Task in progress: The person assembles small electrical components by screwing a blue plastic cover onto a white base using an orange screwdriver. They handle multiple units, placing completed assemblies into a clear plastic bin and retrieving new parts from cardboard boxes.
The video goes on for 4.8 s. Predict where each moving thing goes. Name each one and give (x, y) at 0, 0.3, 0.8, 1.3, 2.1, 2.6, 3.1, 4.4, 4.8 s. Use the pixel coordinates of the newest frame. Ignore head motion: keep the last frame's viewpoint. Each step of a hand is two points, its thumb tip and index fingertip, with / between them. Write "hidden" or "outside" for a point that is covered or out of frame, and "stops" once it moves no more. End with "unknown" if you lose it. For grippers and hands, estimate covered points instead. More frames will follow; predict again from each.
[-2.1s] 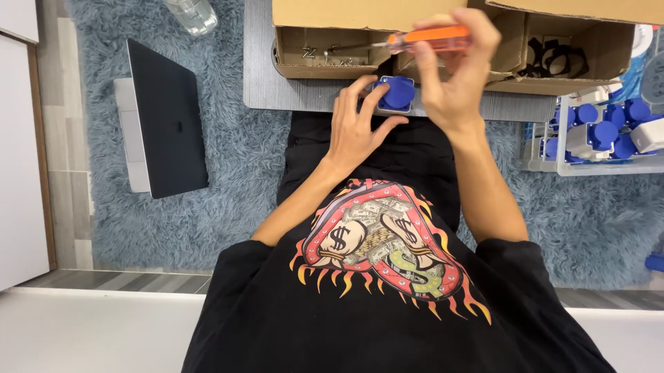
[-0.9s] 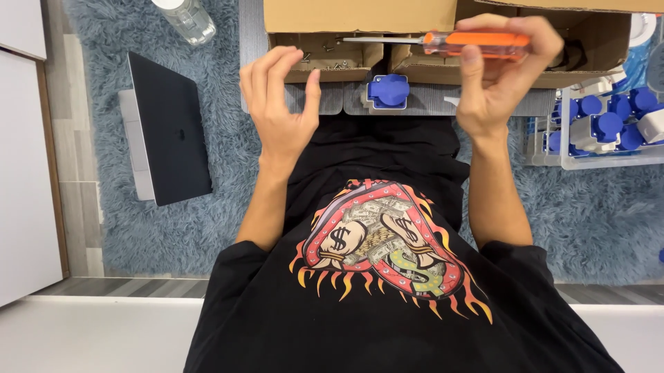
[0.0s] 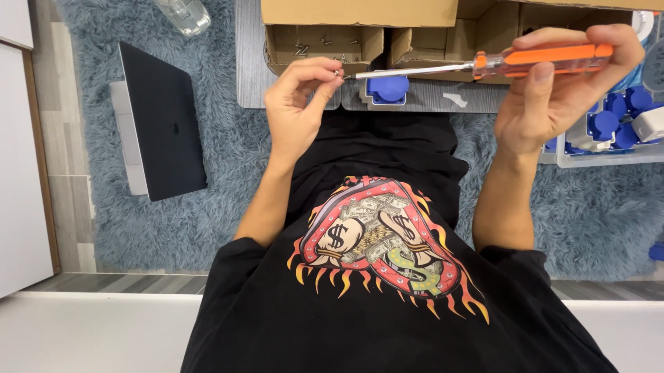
orange-handled screwdriver: (488, 65) (489, 65) (508, 63) (489, 57) (468, 56) (472, 51) (465, 47) (456, 54) (460, 53)
small silver screw: (339, 75) (340, 78) (369, 88) (406, 101) stops
left hand: (337, 79)/(334, 81) (341, 87)/(331, 84) (374, 113)/(367, 105) (395, 115)/(387, 80) (394, 110)/(385, 80) stops
right hand: (547, 61)/(587, 39) (550, 59)/(589, 37) (550, 47)/(622, 6) (505, 41)/outside (469, 69)/(510, 0) (433, 55)/(502, 10) (451, 58)/(492, 3) (448, 67)/outside (433, 63)/outside

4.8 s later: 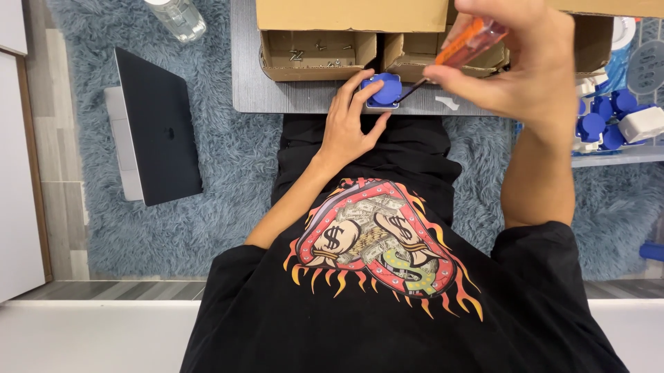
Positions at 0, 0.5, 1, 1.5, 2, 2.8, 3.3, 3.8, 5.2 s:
orange-handled screwdriver: (450, 56) (450, 58) (443, 57) (446, 59) (446, 72) stops
right hand: (424, 66)/(466, 4) (450, 73)/(468, 6) (411, 59)/(464, 7) (422, 54)/(464, 14) (449, 81)/(452, 26) (440, 80)/(455, 15) (401, 81)/(470, 10) (416, 65)/(463, 11) (412, 72)/(466, 15)

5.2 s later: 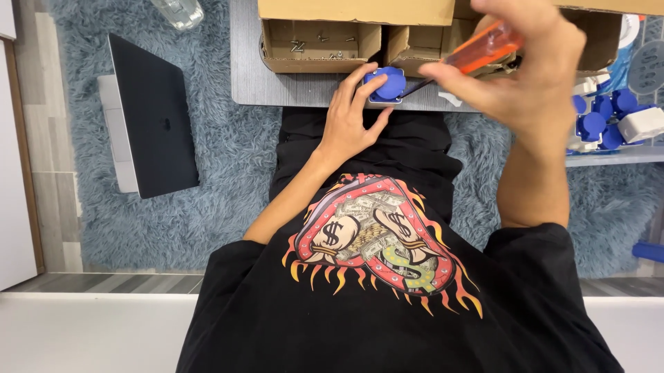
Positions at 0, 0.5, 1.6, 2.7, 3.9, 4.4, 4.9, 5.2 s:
orange-handled screwdriver: (456, 61) (454, 60) (455, 51) (396, 37) (472, 100) (477, 105) (499, 82) (482, 62)
small silver screw: hidden hidden hidden (316, 32) (340, 98) (349, 113) (401, 120) (403, 99)
left hand: (390, 107)/(383, 77) (391, 106)/(384, 76) (390, 106)/(383, 77) (402, 117)/(375, 84) (342, 103)/(346, 93) (348, 116)/(350, 111) (377, 119)/(365, 82) (381, 121)/(368, 81)
right hand: (419, 65)/(479, 7) (446, 74)/(472, 10) (425, 45)/(500, 1) (408, 40)/(443, 20) (524, 93)/(560, 81) (517, 100)/(561, 83) (506, 79)/(594, 29) (479, 60)/(550, 11)

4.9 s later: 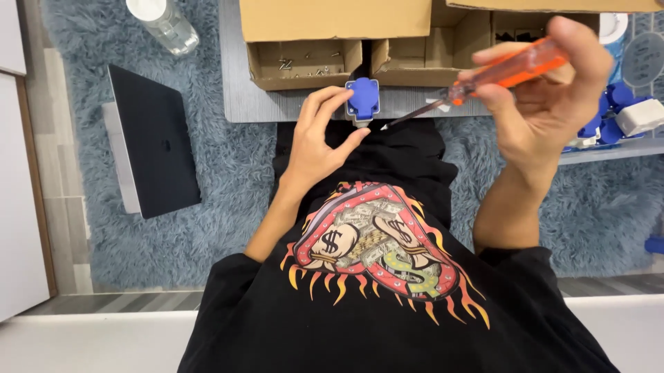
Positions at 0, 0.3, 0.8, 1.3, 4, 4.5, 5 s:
orange-handled screwdriver: (475, 85) (455, 67) (433, 61) (433, 59) (423, 65) (426, 64) (429, 73)
small silver screw: (384, 127) (383, 107) (382, 107) (383, 108) (389, 108) stops
left hand: (365, 127)/(351, 93) (372, 129)/(356, 91) (375, 127)/(358, 102) stops
right hand: (483, 81)/(558, 28) (454, 65)/(513, 15) (441, 62)/(475, 5) (392, 59)/(463, 22) (424, 74)/(424, 56) (384, 72)/(439, 52) (439, 85)/(417, 49)

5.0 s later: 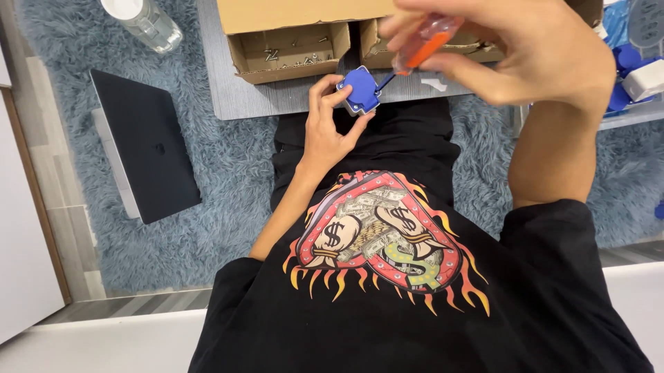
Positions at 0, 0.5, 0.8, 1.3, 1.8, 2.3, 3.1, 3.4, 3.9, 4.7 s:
left hand: (370, 114)/(348, 89) (370, 113)/(348, 88) (370, 113)/(347, 89) (369, 114)/(348, 89) (370, 114)/(347, 89) (370, 113)/(348, 89) (370, 114)/(348, 89) (369, 114)/(346, 90) (369, 114)/(347, 90) (368, 127)/(350, 106)
right hand: (427, 62)/(400, 23) (363, 46)/(430, 27) (418, 55)/(398, 13) (371, 48)/(420, 11) (419, 43)/(397, 21) (366, 61)/(424, 20) (380, 53)/(424, 27) (406, 52)/outside (365, 46)/outside (364, 68)/outside

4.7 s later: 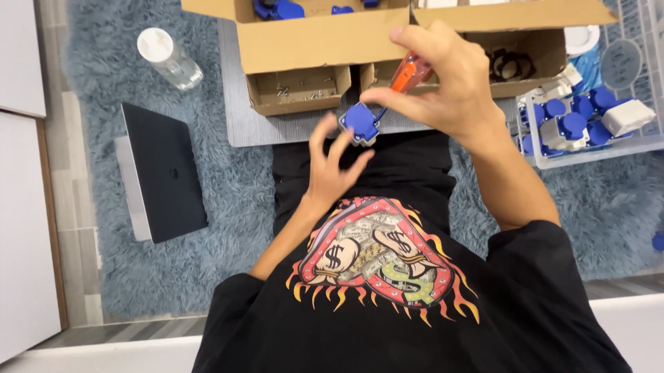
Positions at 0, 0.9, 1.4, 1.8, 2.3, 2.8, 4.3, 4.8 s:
orange-handled screwdriver: (403, 80) (390, 76) (386, 73) (386, 75) (390, 77) (391, 77) (394, 76) (395, 73)
left hand: (368, 153)/(352, 134) (369, 180)/(372, 179) (374, 176)/(374, 179) (366, 181)/(369, 180) (368, 174)/(369, 168) (370, 176)/(366, 165) (374, 179)/(369, 169) (376, 177)/(370, 166)
right hand: (362, 101)/(397, 42) (353, 83)/(380, 33) (350, 83)/(376, 31) (349, 87)/(377, 33) (352, 86)/(382, 38) (353, 85)/(381, 37) (356, 81)/(384, 35) (358, 79)/(387, 33)

